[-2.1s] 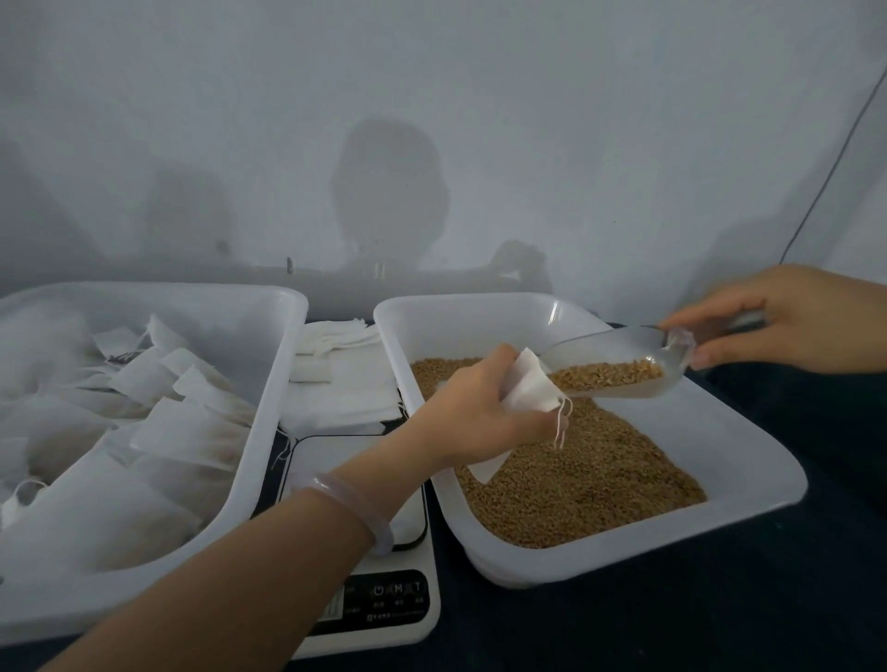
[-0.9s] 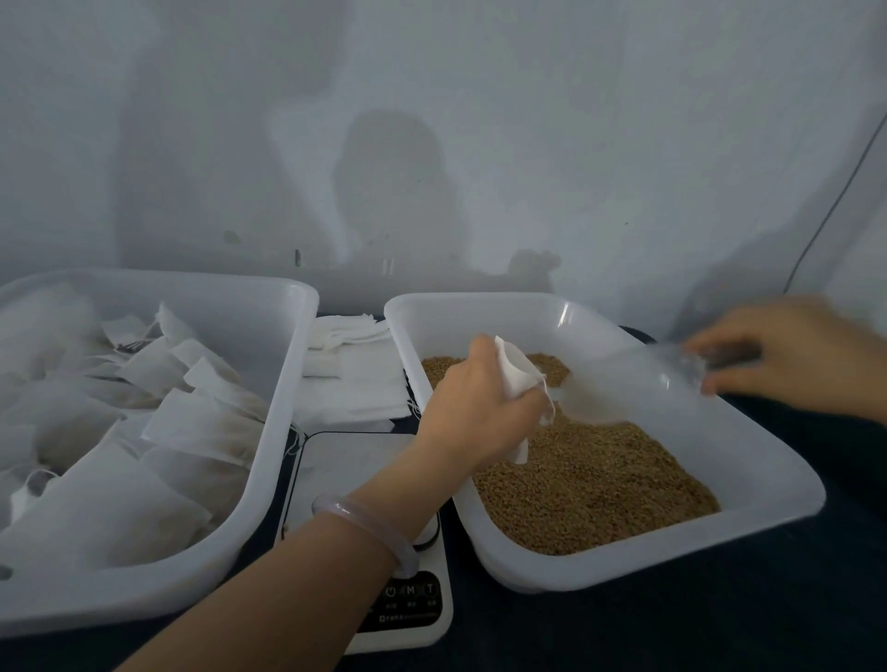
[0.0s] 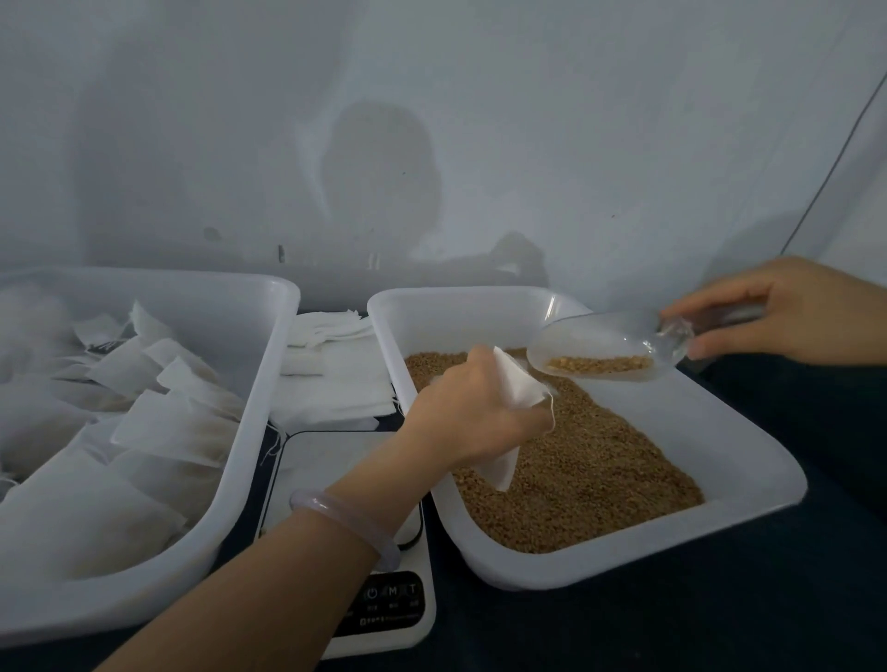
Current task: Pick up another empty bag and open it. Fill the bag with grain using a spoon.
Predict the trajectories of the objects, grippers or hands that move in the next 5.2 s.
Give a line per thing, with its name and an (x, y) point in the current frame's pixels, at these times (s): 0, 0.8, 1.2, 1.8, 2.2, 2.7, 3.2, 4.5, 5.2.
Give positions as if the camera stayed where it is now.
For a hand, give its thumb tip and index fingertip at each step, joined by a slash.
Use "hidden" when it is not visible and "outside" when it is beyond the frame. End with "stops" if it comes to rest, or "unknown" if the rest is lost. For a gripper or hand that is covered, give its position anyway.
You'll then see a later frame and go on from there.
clear plastic scoop: (613, 346) (581, 364) (558, 450) (598, 487) stops
white drawstring filter bag: (516, 399) (513, 398) (487, 382) (355, 358) (342, 419) (342, 431) (342, 433) (336, 443) (344, 431)
left hand: (553, 409)/(502, 371) (543, 404)/(505, 376) (493, 347)/(515, 362) (358, 312)/(394, 297) (344, 411)/(331, 402) (338, 425)/(322, 414) (340, 446)/(345, 408) (358, 425)/(337, 420) (375, 420)/(341, 404)
right hand: (693, 356)/(651, 314) (652, 379)/(615, 344) (604, 462)/(588, 437) (347, 371)/(348, 350) (345, 431)/(366, 412) (348, 434)/(360, 410) (335, 455)/(342, 384) (331, 443)/(343, 411) (360, 381)/(365, 412)

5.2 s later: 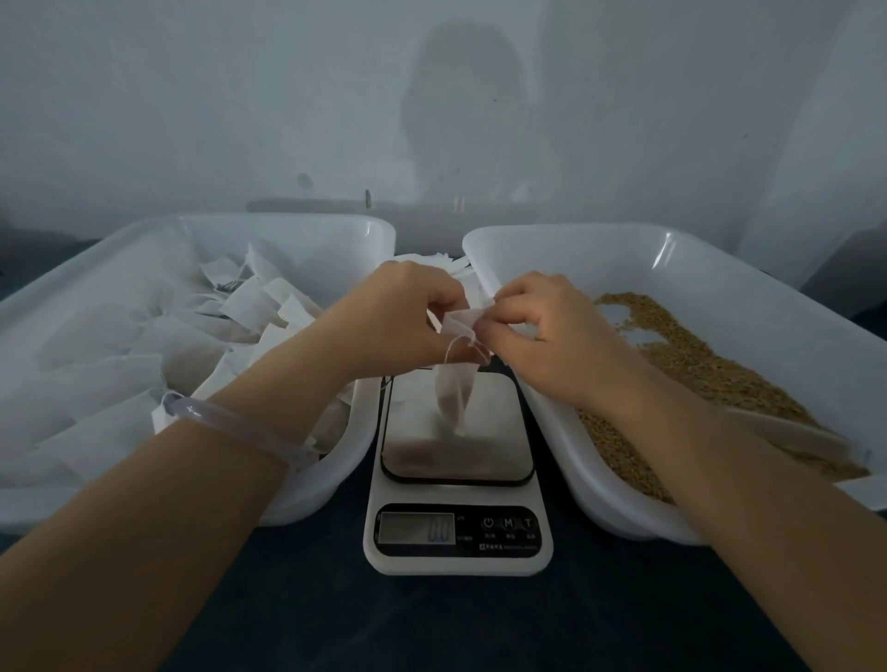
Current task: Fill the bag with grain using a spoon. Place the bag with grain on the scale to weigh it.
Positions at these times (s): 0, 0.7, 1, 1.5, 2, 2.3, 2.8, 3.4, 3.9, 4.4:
clear plastic scoop: (769, 430) (769, 430) (769, 430) (665, 408) (652, 425) (674, 428) (711, 379) (842, 251) (769, 265) (757, 263)
white drawstring filter bag: (457, 366) (481, 298) (480, 280) (476, 291) (477, 292) (476, 292) (487, 287) (628, 301) (630, 322) (630, 323)
left hand: (491, 356)/(454, 339) (477, 343)/(493, 301) (474, 340)/(487, 302) (472, 342)/(478, 306) (472, 346)/(486, 305) (471, 346)/(484, 303) (494, 335)/(502, 291) (608, 340)/(599, 310) (611, 352)/(600, 313) (611, 354)/(598, 318)
right hand: (474, 316)/(477, 349) (492, 303)/(475, 255) (696, 369)/(686, 333) (725, 423)/(706, 396) (724, 440)/(702, 412) (751, 430)/(720, 405) (793, 388)/(754, 363) outside (879, 236)/(829, 205) (876, 237)/(832, 203)

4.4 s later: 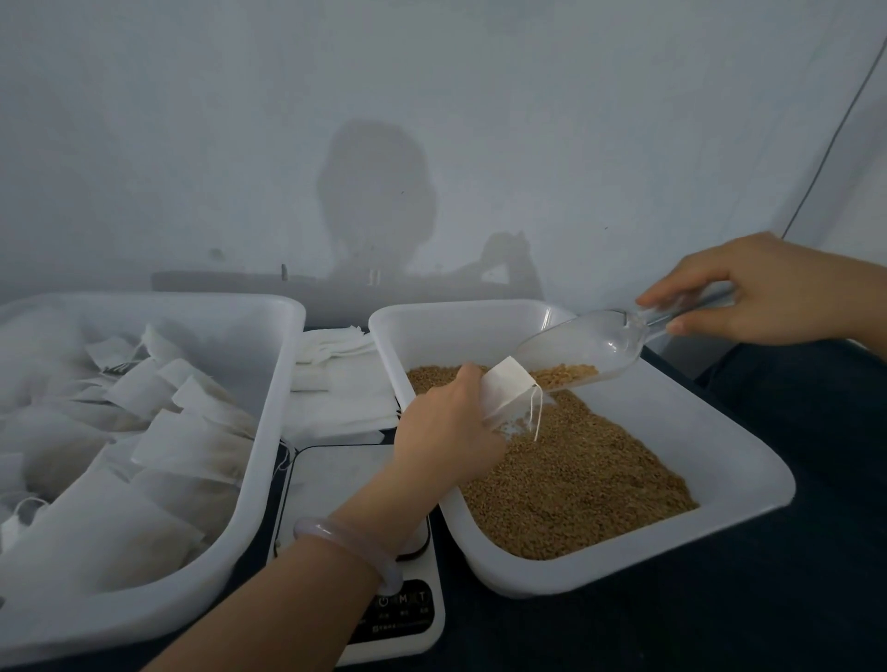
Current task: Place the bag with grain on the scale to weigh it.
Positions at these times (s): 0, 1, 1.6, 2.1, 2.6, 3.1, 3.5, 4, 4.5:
clear plastic scoop: (582, 351) (563, 382) (560, 487) stops
white drawstring filter bag: (507, 395) (449, 349) (361, 355) (355, 455) (357, 442) stops
left hand: (494, 423)/(481, 392) (466, 393)/(450, 358) (370, 429)/(381, 401) (355, 448)/(349, 440) (346, 458)/(349, 433) (347, 456)/(339, 435) stops
right hand: (662, 328)/(630, 303) (622, 415)/(601, 391) (390, 380)/(387, 314) (309, 424)/(328, 372) (344, 473)/(345, 388) (343, 477)/(348, 385) (345, 474)/(349, 386) (349, 468)/(347, 392) (347, 466)/(345, 401)

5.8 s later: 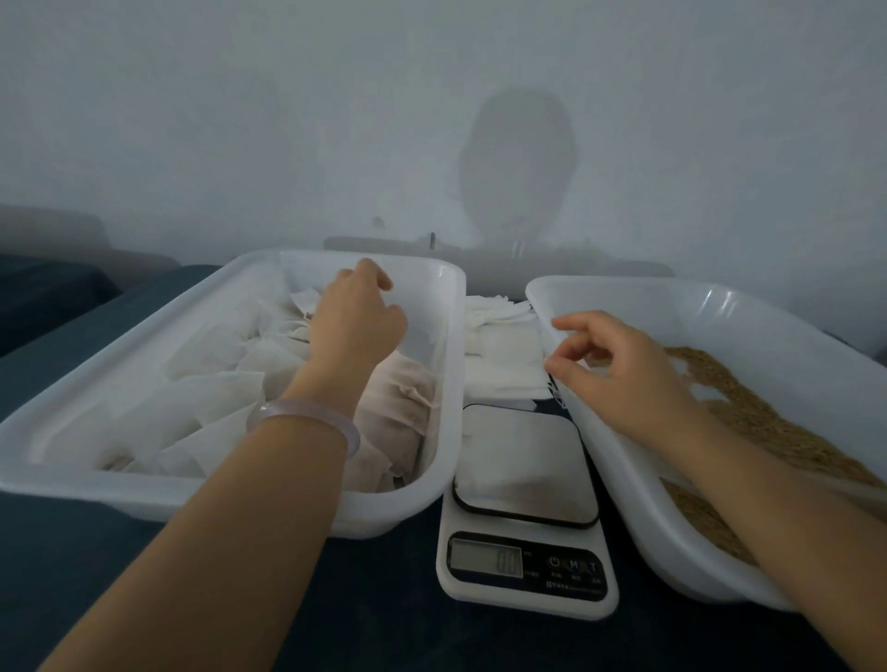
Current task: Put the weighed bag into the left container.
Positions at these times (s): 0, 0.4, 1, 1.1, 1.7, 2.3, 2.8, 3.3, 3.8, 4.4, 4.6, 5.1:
white drawstring filter bag: hidden hidden (500, 324) (535, 317) (546, 351) (541, 359) (537, 349) (542, 347) (546, 342) (552, 352) (561, 348) (559, 333)
left hand: (398, 309)/(396, 294) (468, 340)/(465, 331) (477, 298)/(464, 297) (516, 286)/(485, 267) (539, 335)/(523, 346) (522, 351)/(530, 339) (528, 350)/(526, 322) (529, 358)/(526, 327) (521, 353)/(533, 333) (500, 367)/(523, 360) (525, 372)/(526, 360) (523, 348)/(522, 340)
right hand: (542, 352)/(540, 325) (494, 356)/(496, 354) (532, 305)/(528, 316) (558, 303)/(556, 314) (563, 339)/(584, 307) (561, 334)/(567, 349) (546, 360)/(548, 332) (575, 327)/(584, 323) (584, 308)/(556, 350) (563, 352)/(561, 351) (566, 342)/(571, 339) (562, 335)/(556, 330)

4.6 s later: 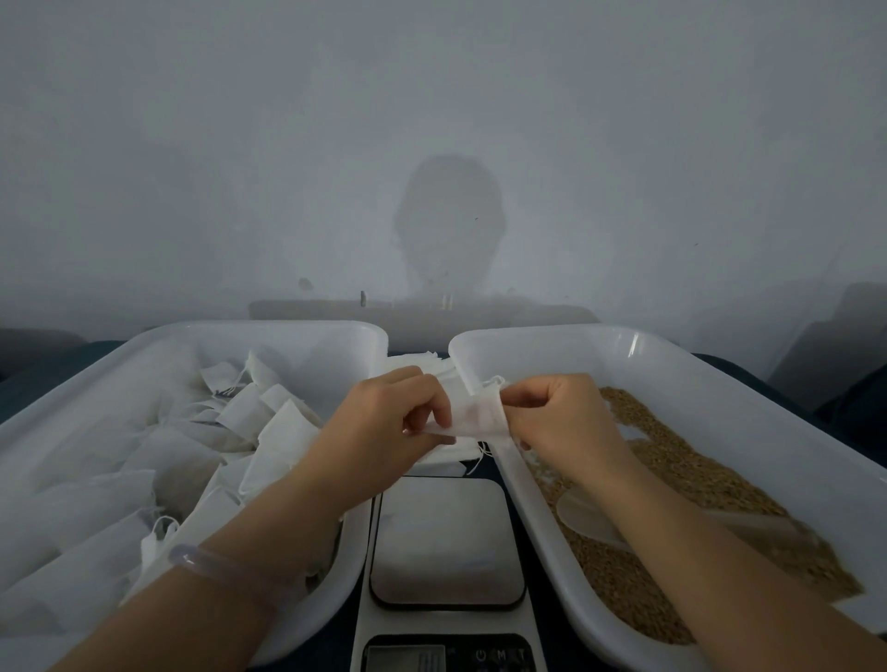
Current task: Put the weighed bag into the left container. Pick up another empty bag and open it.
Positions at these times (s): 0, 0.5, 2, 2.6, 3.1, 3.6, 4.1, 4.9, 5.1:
clear plastic scoop: (592, 517) (592, 517) (640, 522) (659, 442) (591, 408) (544, 430) (680, 464) (673, 551) (678, 550)
white drawstring filter bag: (470, 414) (465, 400) (446, 404) (442, 406) stops
left hand: (438, 442)/(435, 430) (435, 416)/(433, 408) (483, 433)/(438, 412) (476, 430)/(432, 413) (472, 427)/(433, 412) stops
right hand: (475, 407)/(479, 404) (467, 402)/(456, 401) (695, 522)/(672, 485) (750, 503)/(765, 471) (630, 421)/(641, 407) (608, 451)/(598, 423) (783, 470)/(767, 438) (754, 540)/(726, 529) (766, 543)/(743, 527)

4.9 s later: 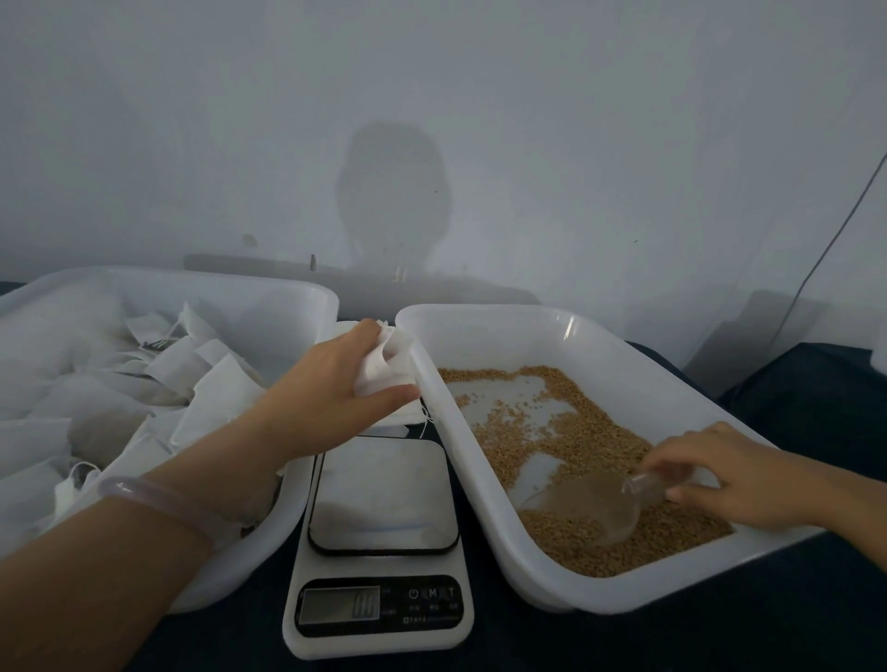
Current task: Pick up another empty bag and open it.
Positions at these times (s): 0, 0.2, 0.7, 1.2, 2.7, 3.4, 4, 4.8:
clear plastic scoop: (589, 506) (594, 505) (595, 442) (613, 426) (639, 366) (624, 444) (589, 501) (640, 363)
white drawstring filter bag: (387, 363) (387, 363) (388, 367) (481, 355) (567, 406) (524, 399) (506, 385) (558, 410)
left hand: (415, 386)/(383, 372) (416, 386)/(384, 374) (420, 391)/(394, 374) (519, 397)/(486, 340) (606, 439)/(555, 400) (552, 368)/(552, 379) (554, 353)/(541, 369) (578, 443)/(561, 399)
right hand: (655, 495)/(634, 486) (665, 497)/(648, 484) (668, 448)/(646, 432) (689, 435)/(661, 413) (720, 350)/(689, 322) (700, 445)/(679, 424) (661, 496)/(634, 473) (732, 350)/(693, 308)

